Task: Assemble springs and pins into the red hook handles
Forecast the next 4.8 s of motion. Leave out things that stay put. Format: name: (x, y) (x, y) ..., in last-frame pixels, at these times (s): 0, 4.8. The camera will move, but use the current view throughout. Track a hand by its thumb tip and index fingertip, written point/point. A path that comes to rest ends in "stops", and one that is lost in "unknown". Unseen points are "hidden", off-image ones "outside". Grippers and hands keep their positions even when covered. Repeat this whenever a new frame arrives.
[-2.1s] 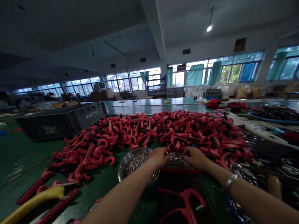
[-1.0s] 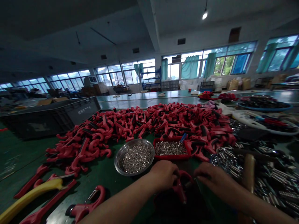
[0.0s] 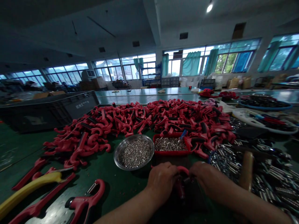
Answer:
left hand: (178, 175)/(177, 175) (171, 182)/(171, 167)

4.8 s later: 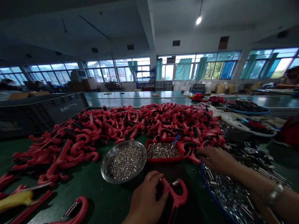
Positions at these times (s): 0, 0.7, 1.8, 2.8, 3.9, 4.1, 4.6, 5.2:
red hook handle assembly with spring: (175, 196) (173, 193) (172, 196) (167, 196) (173, 194) (170, 196) stops
blue-handled awl: (176, 140) (170, 136) (189, 176) (176, 177) (171, 136) (169, 135) (167, 137) (167, 137)
left hand: (164, 193)/(163, 176) (162, 190)/(157, 171) (163, 190)/(158, 171) (155, 178)/(158, 172) (159, 187)/(157, 170) (141, 171)/(142, 161) (129, 170)/(127, 169) (127, 166)/(128, 165)

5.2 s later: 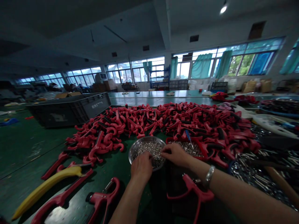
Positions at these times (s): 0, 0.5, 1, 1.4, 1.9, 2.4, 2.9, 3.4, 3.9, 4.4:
red hook handle assembly with spring: (196, 193) (196, 193) (199, 194) (199, 193) (200, 195) (201, 196) (201, 196) (201, 197) (201, 198) (198, 201)
left hand: (151, 159)/(151, 158) (168, 164)/(170, 165) (183, 183)/(185, 183) (183, 183)/(185, 183) (183, 182)/(185, 182) (185, 183)/(187, 183) (185, 183)/(187, 184) (185, 184)/(187, 183) (186, 179)/(186, 181) (187, 176)/(184, 182)
right hand: (160, 155)/(162, 155) (206, 174)/(203, 177) (204, 173)/(201, 177) (205, 174)/(203, 178) (212, 181)/(204, 183) (208, 176)/(205, 180) (208, 178)/(205, 179) (214, 182)/(205, 183) (209, 178)/(202, 174) (187, 178)/(187, 182)

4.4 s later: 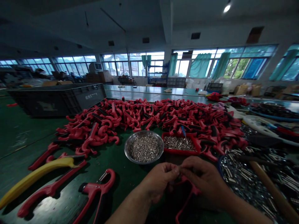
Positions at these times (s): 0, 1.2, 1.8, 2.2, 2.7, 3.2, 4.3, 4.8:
red hook handle assembly with spring: (191, 190) (190, 187) (182, 178) (182, 176) (182, 176) (185, 177) (185, 176) (182, 175)
left hand: (183, 168)/(179, 174) (173, 173)/(175, 174) (166, 175)/(169, 177) (166, 176)/(169, 176) (169, 171)/(170, 173) (178, 168)/(179, 167) (174, 169)/(178, 169) (173, 170)/(177, 169)
right hand: (183, 169)/(182, 174) (208, 194)/(198, 185) (195, 176)/(190, 175) (199, 184)/(192, 185) (205, 186)/(192, 182) (201, 184)/(199, 187) (193, 168)/(185, 164) (189, 170)/(181, 162)

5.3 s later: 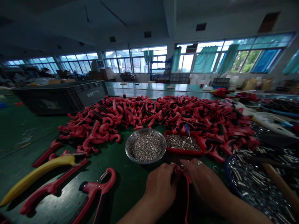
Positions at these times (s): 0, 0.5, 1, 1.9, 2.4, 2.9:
left hand: (177, 176)/(177, 167) (176, 174)/(183, 173) (179, 171)/(181, 171) (180, 176)/(183, 176) (179, 175)/(182, 176) (177, 174)/(179, 172)
right hand: (195, 174)/(180, 163) (184, 168)/(181, 166) (184, 170)/(182, 171) (186, 176)/(185, 179) (186, 176)/(183, 177) (191, 175)/(187, 175)

